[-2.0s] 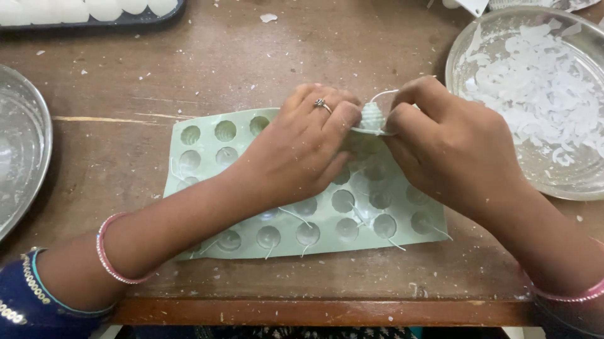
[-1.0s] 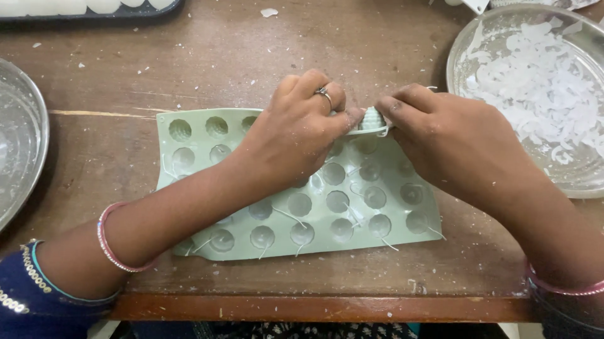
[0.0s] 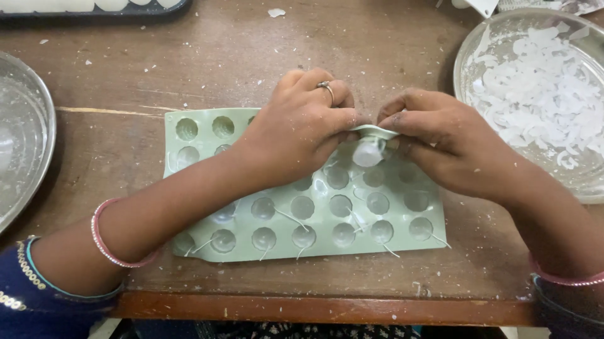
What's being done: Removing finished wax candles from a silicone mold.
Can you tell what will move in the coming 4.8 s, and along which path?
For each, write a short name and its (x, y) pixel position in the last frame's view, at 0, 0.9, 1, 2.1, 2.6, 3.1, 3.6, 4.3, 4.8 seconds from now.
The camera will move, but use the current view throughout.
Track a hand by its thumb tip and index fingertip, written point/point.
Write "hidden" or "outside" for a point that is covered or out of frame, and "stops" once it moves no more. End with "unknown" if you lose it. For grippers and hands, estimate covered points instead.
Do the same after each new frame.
small white wax candle: (368, 153) (376, 135) (377, 135) (355, 97) (350, 90) (320, 40) (330, 85) (307, 116) hidden
left hand: (349, 136)/(357, 125) (362, 153)/(372, 118) (363, 151)/(371, 117) (357, 114)/(352, 97) (351, 99)/(349, 96) (301, 33)/(324, 48) (317, 91)/(332, 78) (327, 100)/(339, 101) (336, 145)/(332, 101)
right hand: (390, 149)/(373, 135) (389, 129)/(384, 107) (393, 116)/(383, 110) (391, 115)/(383, 108) (388, 117)/(383, 109) (385, 118)/(382, 108) (381, 124)/(377, 109) (379, 125)/(373, 109) (367, 149)/(376, 110)

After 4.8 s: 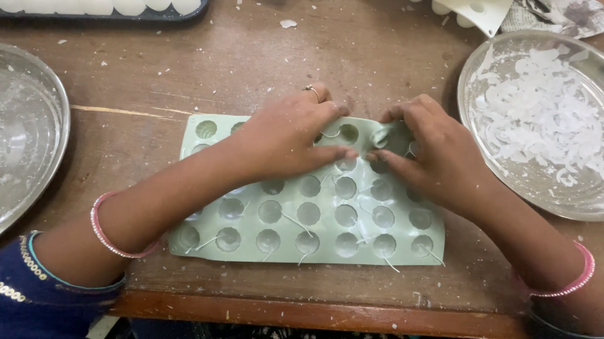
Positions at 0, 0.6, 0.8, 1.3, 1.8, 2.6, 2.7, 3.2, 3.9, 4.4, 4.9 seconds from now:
small white wax candle: hidden (405, 122) (405, 122) (405, 122) (405, 122) (370, 144) (371, 146) (389, 147) (382, 147) (377, 134) (368, 112)
left hand: (347, 152)/(344, 109) (337, 154)/(325, 119) (340, 141)/(326, 117) (345, 136)/(332, 126) (323, 127)/(316, 117) (355, 154)/(367, 125) (359, 162)/(369, 125) (370, 162)/(373, 131) (360, 138)/(360, 125) (370, 149)/(382, 112) (387, 137)/(377, 112)
right hand: (377, 158)/(387, 120) (408, 123)/(409, 105) (405, 126)/(399, 117) (391, 148)/(383, 133) (441, 104)/(426, 110) (392, 156)/(390, 138) (394, 156)/(394, 141) (414, 149)/(406, 143) (426, 135)/(421, 147) (418, 131)/(414, 135) (422, 121)/(419, 126)

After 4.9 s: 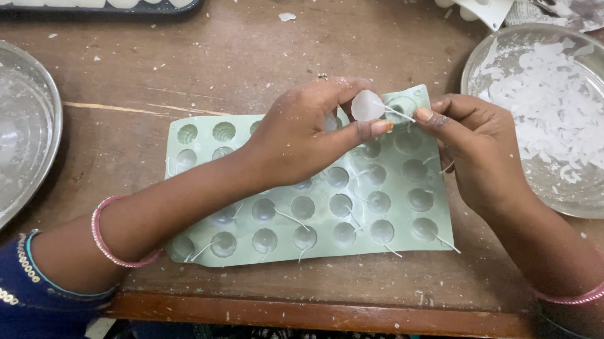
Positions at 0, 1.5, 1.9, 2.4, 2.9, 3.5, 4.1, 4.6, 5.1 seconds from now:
green silicone mold: (306, 184) (304, 197) (299, 190) (297, 191) (301, 188) (297, 187) (291, 190) stops
small white wax candle: (408, 141) hidden hidden hidden hidden hidden (361, 160) (360, 163) (357, 169)
left hand: (386, 133)/(376, 107) (363, 162)/(360, 139) (367, 146)/(358, 131) (372, 156)/(363, 131) (358, 122)/(346, 105) (354, 115)/(352, 98) (355, 116)/(357, 100) (356, 119)/(358, 103) (359, 129)/(363, 112)
right hand: (422, 116)/(419, 121) (388, 181)/(402, 152) (399, 156)/(418, 144) (400, 163)/(418, 159) (396, 159)/(416, 139) (386, 173)/(396, 150) (383, 183)/(388, 168) (394, 187)/(381, 164) (380, 191)/(373, 171)

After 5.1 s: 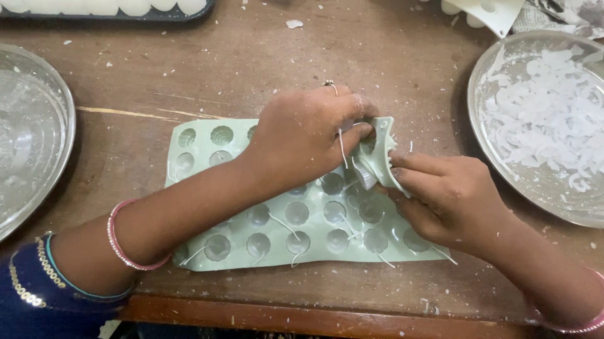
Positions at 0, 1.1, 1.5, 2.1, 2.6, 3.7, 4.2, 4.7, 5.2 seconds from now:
green silicone mold: (297, 193) (292, 187) (291, 190) (293, 194) (291, 195) (286, 198) (286, 195) stops
small white wax candle: (365, 174) (382, 140) (381, 144) (366, 165) (371, 158) (370, 153) (380, 142) (372, 157) (368, 140)
left hand: (366, 133)/(371, 116) (356, 110)/(351, 94) (356, 114)/(350, 99) (362, 122)/(359, 109) (368, 126)/(364, 111) (373, 126)/(366, 110) (381, 140)/(369, 110) (386, 184)/(357, 141) (379, 153)/(356, 120)
right hand: (387, 195)/(380, 175) (386, 165)/(379, 138) (387, 166)/(380, 135) (394, 187)/(379, 173) (387, 189)/(371, 174) (381, 179)/(365, 172) (385, 170)/(372, 169) (382, 180)/(386, 174) (384, 171)/(370, 167)

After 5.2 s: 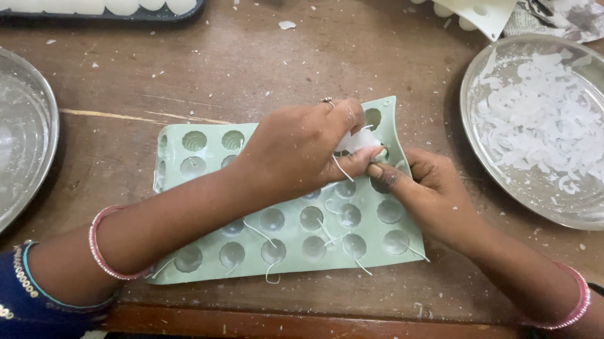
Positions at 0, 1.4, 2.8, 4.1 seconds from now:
small white wax candle: (361, 142) (356, 150) (410, 132) hidden
left hand: (371, 155)/(349, 123) (374, 159)/(348, 150) (358, 114)/(346, 157) (269, 50)/(265, 46)
right hand: (377, 173)/(363, 169) (376, 177)/(368, 159) (415, 142)/(427, 129) (389, 211)/(394, 180)

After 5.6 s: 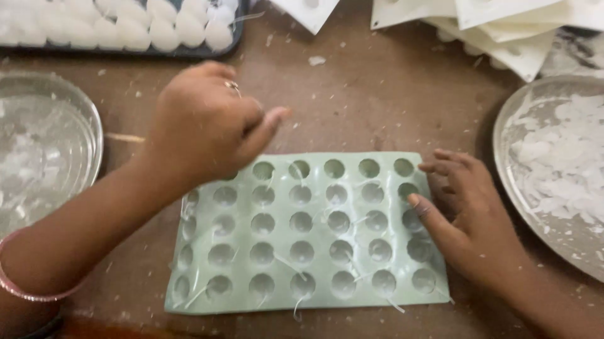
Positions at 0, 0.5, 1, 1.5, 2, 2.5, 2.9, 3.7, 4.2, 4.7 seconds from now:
green silicone mold: (302, 229) (302, 225) (307, 228) (366, 234) (369, 231) (372, 236) (377, 233) (388, 239) (394, 240) (394, 239)
small white wax candle: (216, 211) (216, 211) (216, 211) (216, 211) hidden hidden hidden hidden (348, 247) (338, 239)
left hand: (280, 115)/(239, 136) (305, 190)/(300, 132) (247, 145)/(226, 169) (276, 179)/(250, 199) (328, 248)/(322, 227) (334, 266)/(352, 215) (321, 243)/(325, 217) (318, 255)/(320, 222) (331, 258)/(324, 235) (326, 256)/(321, 230)
right hand: (412, 206)/(420, 169) (381, 253)/(375, 202) (388, 233)/(381, 205) (451, 190)/(468, 205) (358, 241)/(349, 186) (337, 253)/(363, 226) (350, 251)/(340, 219) (333, 260)/(338, 220) (347, 227)/(340, 216) (339, 222)/(338, 208)

